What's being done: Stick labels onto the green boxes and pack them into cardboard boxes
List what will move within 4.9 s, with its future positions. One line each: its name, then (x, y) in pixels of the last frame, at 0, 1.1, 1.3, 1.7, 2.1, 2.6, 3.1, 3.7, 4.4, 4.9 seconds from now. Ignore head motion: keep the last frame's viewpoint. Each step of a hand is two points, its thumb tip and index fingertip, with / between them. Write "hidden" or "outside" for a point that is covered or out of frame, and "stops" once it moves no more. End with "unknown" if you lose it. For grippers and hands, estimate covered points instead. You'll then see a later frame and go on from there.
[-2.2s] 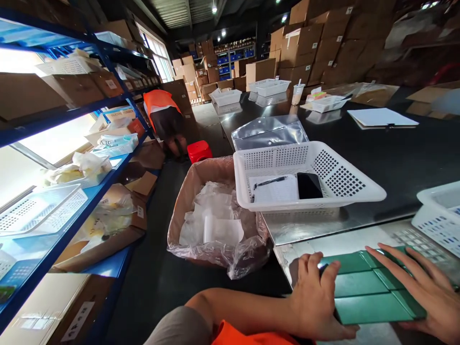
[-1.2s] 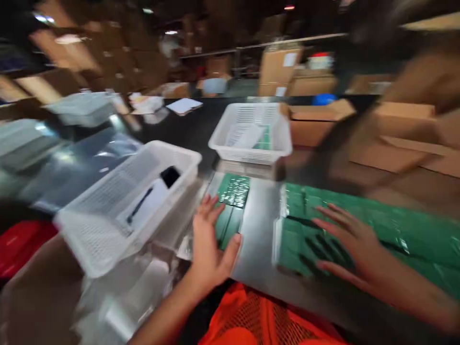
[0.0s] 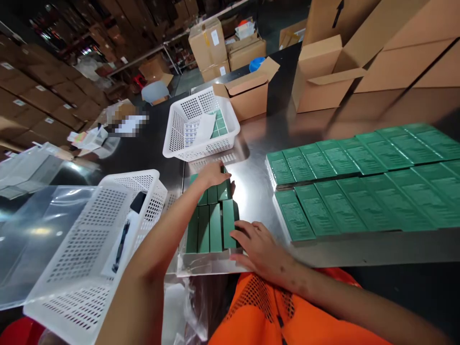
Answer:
green box: (280, 169) (286, 169) (269, 174) (235, 189) (238, 189) (241, 186) (246, 182) stops
green box: (293, 215) (295, 208) (277, 214) (239, 226) (243, 227) stops
green box: (298, 164) (298, 164) (298, 164) (298, 164) (298, 164) (301, 170) (245, 188) (247, 186) (251, 183) (251, 183)
green box: (316, 209) (316, 209) (316, 209) (316, 209) (316, 209) (314, 206) (247, 225) (253, 225) stops
green box: (318, 160) (318, 160) (318, 160) (318, 160) (318, 160) (318, 160) (318, 160) (318, 160) (259, 182) (257, 184)
green box: (341, 205) (341, 205) (341, 205) (341, 205) (341, 205) (341, 205) (341, 205) (341, 205) (263, 219) (266, 221)
left hand: (229, 175)/(224, 169) (284, 162)/(278, 151) (268, 162)/(263, 155) (242, 172)/(231, 172) (246, 166)/(237, 162) (294, 159)/(293, 151) (252, 170)/(242, 168) (282, 150)/(277, 146) (266, 165)/(258, 165) (261, 164)/(252, 163)
right hand: (229, 255)/(230, 236) (301, 230)/(284, 223) (283, 233)/(273, 225) (240, 249)/(241, 236) (255, 258)/(248, 235) (319, 225)/(304, 218) (254, 247)/(252, 232) (339, 232)/(310, 213) (276, 237)/(267, 222) (268, 241)/(267, 226)

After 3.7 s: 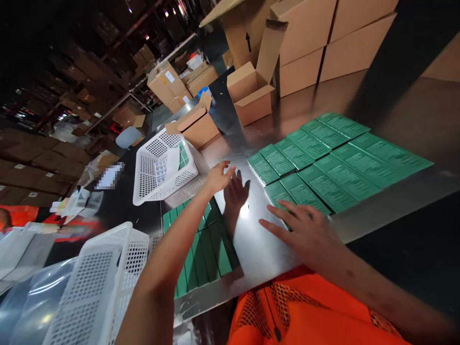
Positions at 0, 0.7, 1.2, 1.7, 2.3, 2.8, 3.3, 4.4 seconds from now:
green box: (263, 169) (219, 202) (217, 206) (216, 206) (216, 206) (216, 206) (216, 206) hidden
green box: (280, 197) (227, 239) (231, 238) (229, 240) (229, 240) (229, 240) (229, 240) hidden
green box: (277, 160) (277, 160) (277, 160) hidden hidden (226, 197) (224, 200) hidden
green box: (303, 195) (303, 195) hidden hidden (286, 200) (239, 233) (239, 234) hidden
green box: (326, 188) (326, 188) (326, 188) (326, 188) (326, 188) (326, 188) (326, 188) (306, 196)
left hand: (231, 167)/(229, 163) (225, 183)/(220, 184) (219, 184)/(215, 184) (223, 181)/(216, 179) unknown
right hand: (288, 229)/(258, 221) (244, 251)/(231, 240) (239, 257)/(234, 243) (254, 252)/(237, 239) (300, 217)/(280, 210) (253, 254)/(244, 241) (249, 256)/(240, 232) (322, 213)/(302, 204)

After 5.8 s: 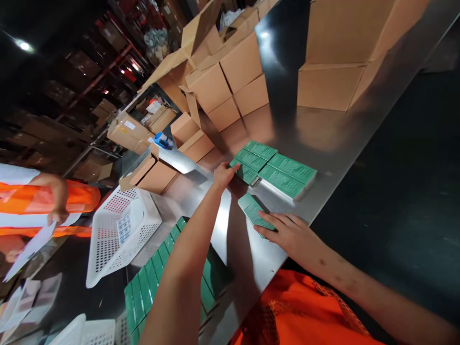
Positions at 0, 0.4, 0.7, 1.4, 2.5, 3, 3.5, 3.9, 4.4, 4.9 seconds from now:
green box: (244, 171) (201, 208) (199, 228) hidden hidden hidden hidden hidden hidden (194, 231)
green box: (256, 213) (234, 242) (215, 263) hidden hidden hidden hidden hidden hidden (216, 258)
green box: (252, 160) (252, 160) (252, 160) (252, 160) (207, 220) (202, 218) (199, 216) stops
green box: (281, 181) (281, 181) (281, 181) (281, 181) (234, 235) (227, 245) stops
green box: (261, 150) (261, 150) (261, 150) (261, 150) (261, 150) (261, 150) (261, 150) (241, 167) (214, 189) (213, 210)
green box: (293, 169) (293, 169) (293, 169) (293, 169) (293, 169) (293, 169) (293, 169) (284, 188) (263, 210) (231, 235)
left hand: (238, 163)/(232, 163) (198, 191)/(195, 194) (194, 209)/(194, 217) (215, 167)/(213, 165) (207, 200)/(205, 201) (201, 198)/(200, 202) (206, 187)/(203, 185) unknown
right hand: (270, 231)/(257, 228) (257, 254)/(245, 245) (238, 279)/(228, 268) (286, 216)/(267, 206) (243, 251)/(247, 244) (240, 262)/(238, 253) (255, 240)/(247, 222) (286, 200)/(280, 189) (271, 219)/(266, 203) (229, 256)/(231, 228)

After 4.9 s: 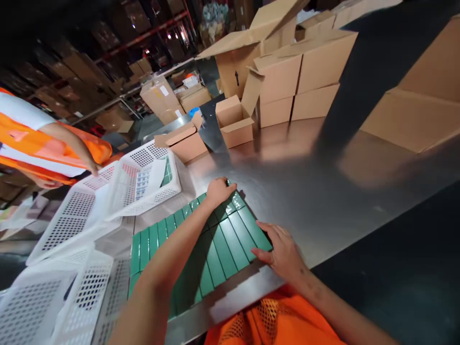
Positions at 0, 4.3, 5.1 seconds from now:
green box: (236, 199) (280, 164) (280, 164)
green box: (255, 229) (302, 185) (302, 185)
right hand: (254, 247)/(256, 222) (302, 176)/(300, 171) (304, 176)/(301, 170)

